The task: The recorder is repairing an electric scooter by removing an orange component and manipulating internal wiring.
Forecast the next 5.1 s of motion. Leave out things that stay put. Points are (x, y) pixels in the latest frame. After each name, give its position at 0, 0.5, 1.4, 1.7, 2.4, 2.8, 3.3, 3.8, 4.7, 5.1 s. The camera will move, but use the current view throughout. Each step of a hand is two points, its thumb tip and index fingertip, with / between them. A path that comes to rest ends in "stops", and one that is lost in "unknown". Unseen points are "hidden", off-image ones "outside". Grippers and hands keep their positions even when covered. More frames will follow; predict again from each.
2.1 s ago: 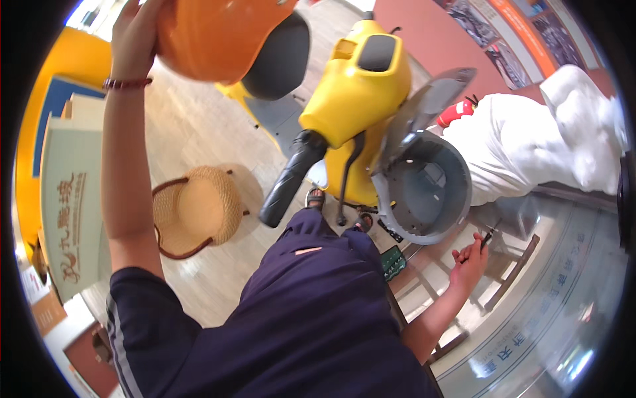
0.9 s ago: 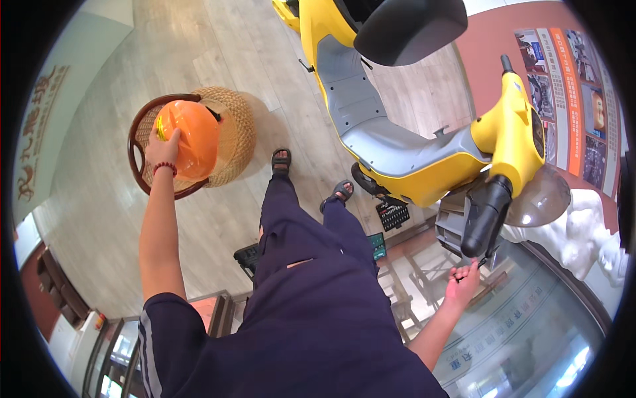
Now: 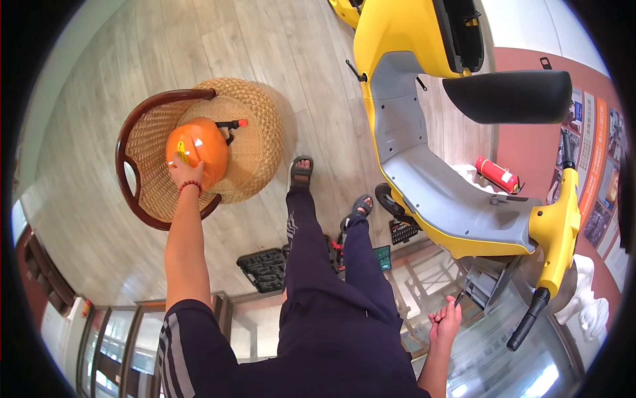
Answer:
orange helmet: (200, 150) (199, 147) (207, 162) stops
black L-shaped socket wrench with screwdriver tip: (458, 299) (441, 294) (476, 322) (499, 309) (502, 266) (503, 258) (498, 257) (487, 248) stops
left hand: (201, 163)/(175, 152) (203, 163)/(184, 153) (446, 298)/(446, 292) (472, 314)/(471, 309) (490, 293)/(489, 287) (492, 281)/(490, 270) (483, 299)/(482, 293) (486, 291)/(481, 285) (487, 294)/(483, 288) (481, 253)/(473, 255)
right hand: (453, 302)/(448, 299) (435, 300)/(432, 295) (476, 329)/(476, 320) (492, 321)/(494, 312) (500, 275)/(497, 270) (502, 264)/(498, 259) (498, 264)/(494, 258) (486, 256)/(484, 249) (486, 258)/(482, 252) (484, 260)/(484, 257)

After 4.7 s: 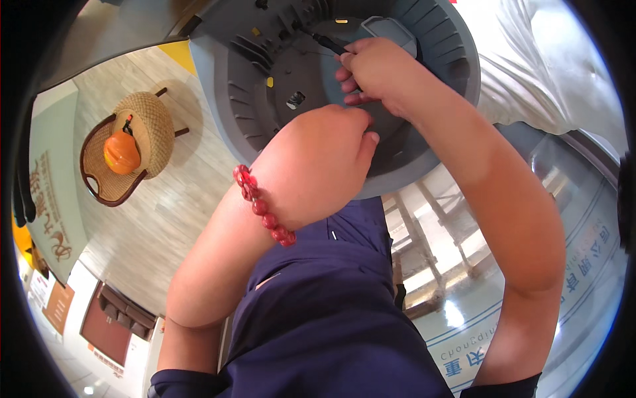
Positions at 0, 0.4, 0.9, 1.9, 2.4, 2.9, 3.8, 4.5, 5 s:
black L-shaped socket wrench with screwdriver tip: (333, 46) (336, 46) (333, 57) (344, 60) (353, 60) (343, 59) (352, 56) (355, 56) (361, 56)
left hand: (362, 137)/(355, 127) (326, 62)/(324, 77) (326, 54)/(320, 59) (334, 48)/(338, 58) (340, 53)/(346, 62) (334, 48)/(332, 61) (343, 47)/(342, 55) (347, 51)/(345, 58) (348, 45)/(347, 53)
right hand: (342, 60)/(340, 60) (351, 70)/(355, 66) (344, 72)/(351, 82) (345, 62)/(351, 83) (347, 65)/(361, 85) (351, 79)/(362, 74) (357, 70)/(361, 66) (370, 54)/(379, 58) (371, 72)/(383, 65)

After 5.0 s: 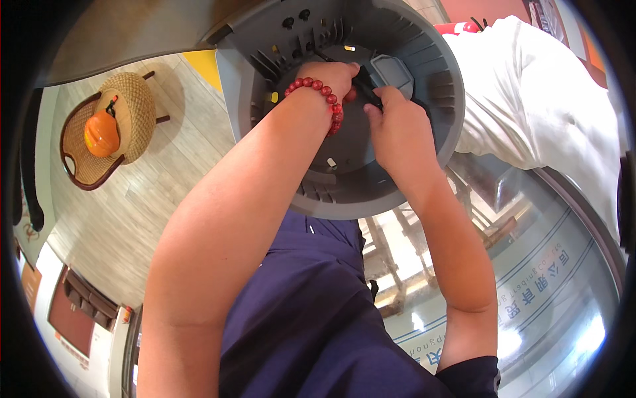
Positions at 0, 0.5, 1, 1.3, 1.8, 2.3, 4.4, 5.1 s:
black L-shaped socket wrench with screwdriver tip: (362, 85) (360, 83) (360, 85) (357, 86) (352, 90) (357, 87) (355, 64) (355, 59)
left hand: (351, 70)/(348, 78) (352, 70)/(353, 75) (354, 71)/(350, 77) (353, 71)/(348, 77) (347, 72)/(350, 73) (353, 73)/(349, 77) (334, 38)/(341, 44) (338, 31)/(342, 40)
right hand: (370, 105)/(381, 97) (375, 97)/(380, 88) (368, 111)/(375, 101) (366, 107)/(367, 104) (373, 100)/(367, 98) (376, 96)/(369, 104) (378, 88)/(373, 89) (383, 80)/(367, 93)

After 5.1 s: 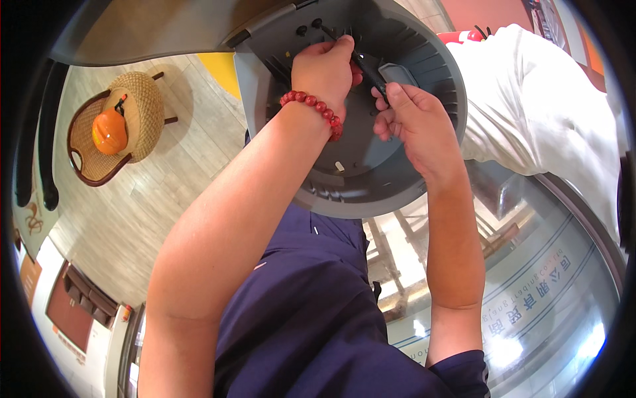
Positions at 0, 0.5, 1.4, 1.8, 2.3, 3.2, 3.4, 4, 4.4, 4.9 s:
black L-shaped socket wrench with screwdriver tip: (364, 66) (366, 64) (371, 56) (366, 48) (364, 54) (372, 59) (373, 58) (366, 53) (367, 58) (368, 60)
left hand: (348, 39)/(351, 48) (344, 36)/(353, 44) (349, 31)/(360, 42) (348, 30)/(359, 41) (347, 34)/(354, 43) (347, 33)/(355, 36) (350, 33)/(356, 37) (351, 35)/(357, 36) (349, 41)/(355, 39) (354, 43)/(361, 43)
right hand: (390, 86)/(375, 98) (383, 88)/(387, 79) (392, 53)/(372, 69) (385, 52)/(368, 67) (373, 78)/(386, 70) (416, 58)/(396, 69) (400, 59)/(390, 71) (386, 63)/(381, 59) (398, 60)/(393, 58) (383, 71)/(385, 61)

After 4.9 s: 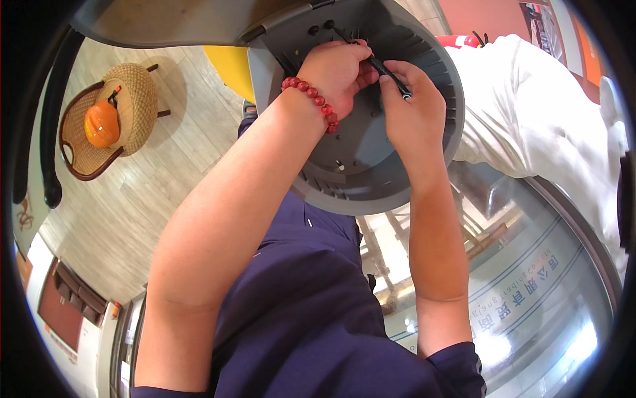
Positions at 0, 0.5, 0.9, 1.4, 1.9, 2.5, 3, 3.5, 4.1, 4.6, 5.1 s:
black L-shaped socket wrench with screwdriver tip: (376, 64) (370, 74) (363, 70) (359, 66) (354, 65) (353, 63) (354, 61) (350, 57) (357, 66) (361, 61) (358, 66)
left hand: (363, 46)/(369, 46) (359, 56)/(363, 56) (355, 51)/(357, 53) (352, 51)/(354, 57) (346, 44)/(352, 54) (344, 44)/(352, 53) (346, 43)/(356, 51) (343, 38)/(356, 44) (339, 41)/(351, 47) (343, 41)/(355, 47) (344, 39)/(351, 47)
right hand: (391, 76)/(392, 66) (383, 85)/(383, 76) (376, 83)/(375, 77) (372, 83)/(365, 73) (373, 102)/(372, 72) (364, 69)/(360, 82) (363, 70)/(371, 86) (359, 81)/(368, 78) (362, 78)/(375, 88) (364, 77)/(380, 76) (370, 79)/(374, 82)

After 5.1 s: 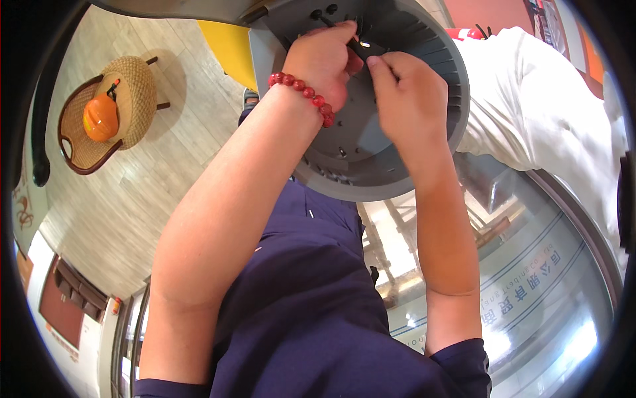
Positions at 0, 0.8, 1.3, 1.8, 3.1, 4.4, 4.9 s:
black L-shaped socket wrench with screwdriver tip: (361, 51) (363, 54) (364, 59) (363, 87) (364, 88) (356, 80) (364, 93)
left hand: (347, 24)/(354, 32) (344, 28)/(352, 32) (349, 34)/(358, 38) (350, 66)/(359, 72) (339, 90)/(339, 95) (339, 88)/(328, 81) (342, 89)/(335, 97)
right hand: (373, 62)/(377, 67) (384, 58)/(387, 48) (375, 73)/(376, 66) (374, 100)/(372, 93) (363, 96)/(364, 92) (365, 97)/(366, 86) (366, 102)/(371, 105)

